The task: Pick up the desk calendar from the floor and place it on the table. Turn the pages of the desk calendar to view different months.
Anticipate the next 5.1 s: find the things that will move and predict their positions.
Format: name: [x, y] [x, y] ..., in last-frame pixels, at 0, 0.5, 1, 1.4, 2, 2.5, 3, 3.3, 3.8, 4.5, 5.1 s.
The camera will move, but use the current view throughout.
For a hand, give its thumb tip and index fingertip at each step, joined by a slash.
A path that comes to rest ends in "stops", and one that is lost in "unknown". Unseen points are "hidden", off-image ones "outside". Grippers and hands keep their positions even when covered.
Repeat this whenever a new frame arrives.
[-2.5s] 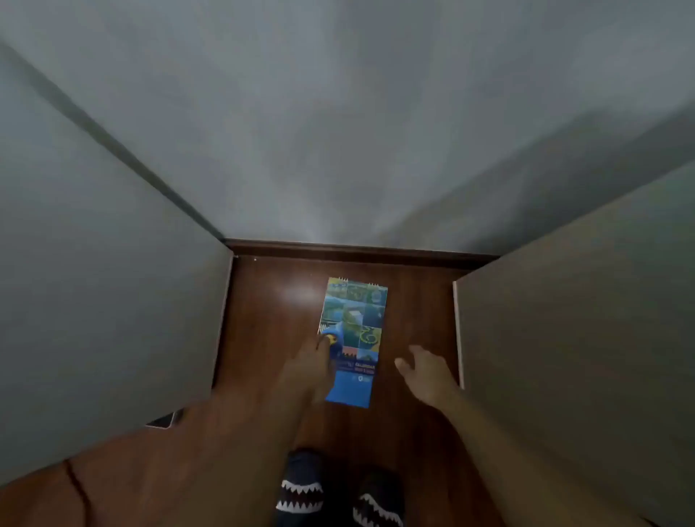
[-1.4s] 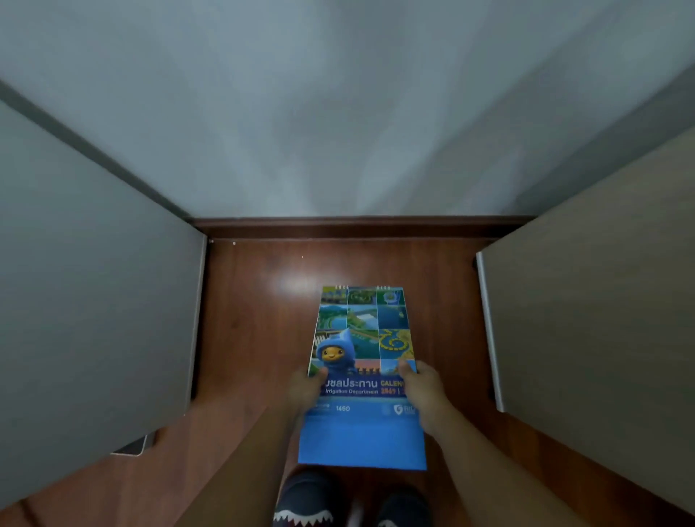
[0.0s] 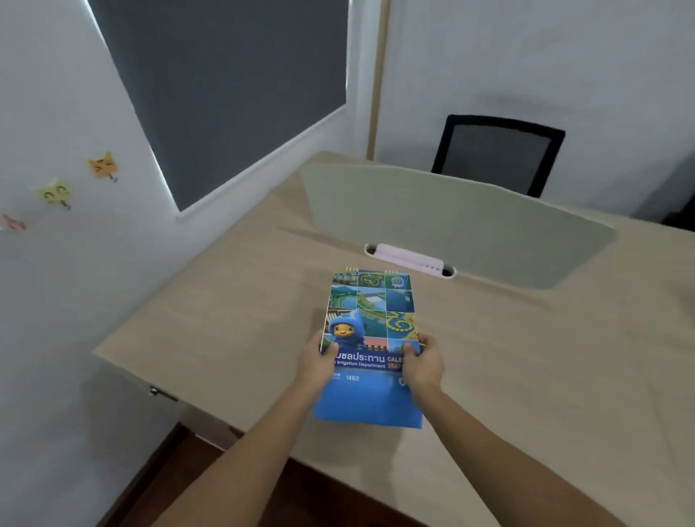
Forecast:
blue spiral-bound desk calendar: [370, 339] [430, 370] [436, 369] [449, 336] [445, 316] [441, 317] [445, 318] [444, 321] [443, 323] [462, 307] [449, 314]
left hand: [336, 344]/[337, 335] [398, 370]/[399, 371] [413, 364]/[408, 369] [435, 331]/[434, 329] [429, 299]/[430, 297] [409, 328]/[398, 307] [405, 339]/[397, 312] [403, 340]/[395, 314] [417, 342]/[404, 308] [401, 222]/[422, 235] [402, 303]/[413, 295]
right hand: [411, 343]/[414, 339] [462, 393]/[468, 390] [453, 391]/[461, 394] [471, 350]/[478, 364] [470, 348]/[476, 336] [480, 352]/[484, 339] [467, 358]/[473, 347] [471, 359]/[491, 345] [472, 359]/[473, 349] [576, 248]/[535, 249] [508, 302]/[494, 298]

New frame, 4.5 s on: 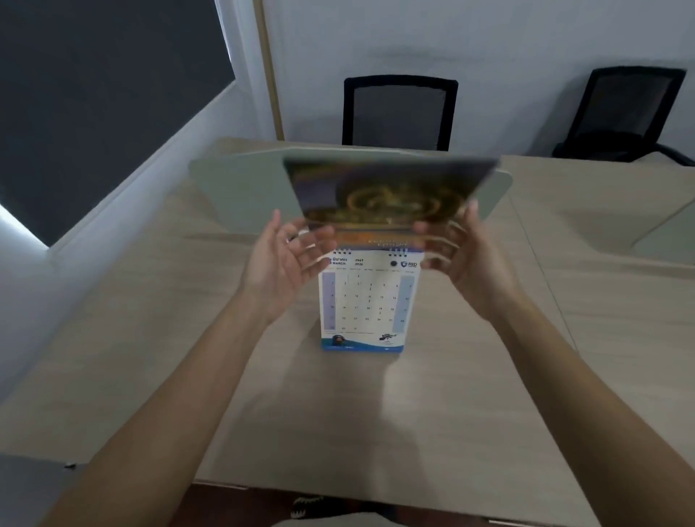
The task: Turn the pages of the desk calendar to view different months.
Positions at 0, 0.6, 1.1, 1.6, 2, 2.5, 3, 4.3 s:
blue spiral-bound desk calendar: [367, 296] [367, 297] [368, 298] [368, 297] [370, 316] [367, 293] [367, 292] [370, 317]
left hand: [286, 216]/[314, 225] [318, 297]/[329, 285] [325, 304]/[333, 283] [326, 309]/[333, 285] [323, 311]/[328, 315] [308, 255]/[317, 252] [314, 281]/[323, 273] [321, 297]/[325, 303]
right hand: [463, 209]/[426, 217] [419, 271]/[408, 268] [411, 310]/[401, 294] [406, 313]/[406, 292] [414, 319]/[418, 313] [443, 214]/[433, 193] [420, 266]/[408, 250] [418, 310]/[416, 301]

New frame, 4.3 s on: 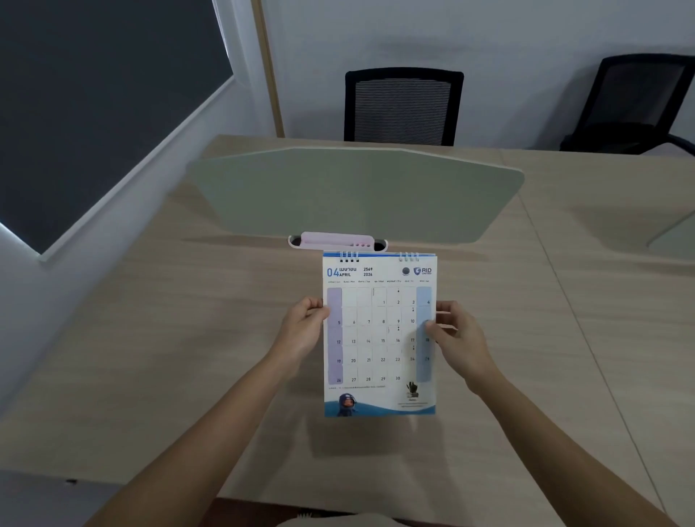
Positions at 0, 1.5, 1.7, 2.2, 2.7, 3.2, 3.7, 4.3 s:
blue spiral-bound desk calendar: [379, 328] [374, 304] [373, 304] [375, 305] [415, 268] [431, 234] [440, 222] [440, 225]
left hand: [327, 308]/[331, 315] [328, 249]/[318, 242] [329, 251]/[335, 262] [322, 249]/[353, 267] [361, 214]/[391, 232] [403, 196]/[408, 197] [413, 195]/[418, 190] [407, 206]/[411, 199]
right hand: [429, 320]/[427, 310] [428, 238]/[423, 229] [423, 245]/[429, 260] [423, 269]/[409, 282] [484, 218]/[449, 234] [467, 209]/[465, 205] [477, 198]/[473, 194] [481, 207]/[476, 196]

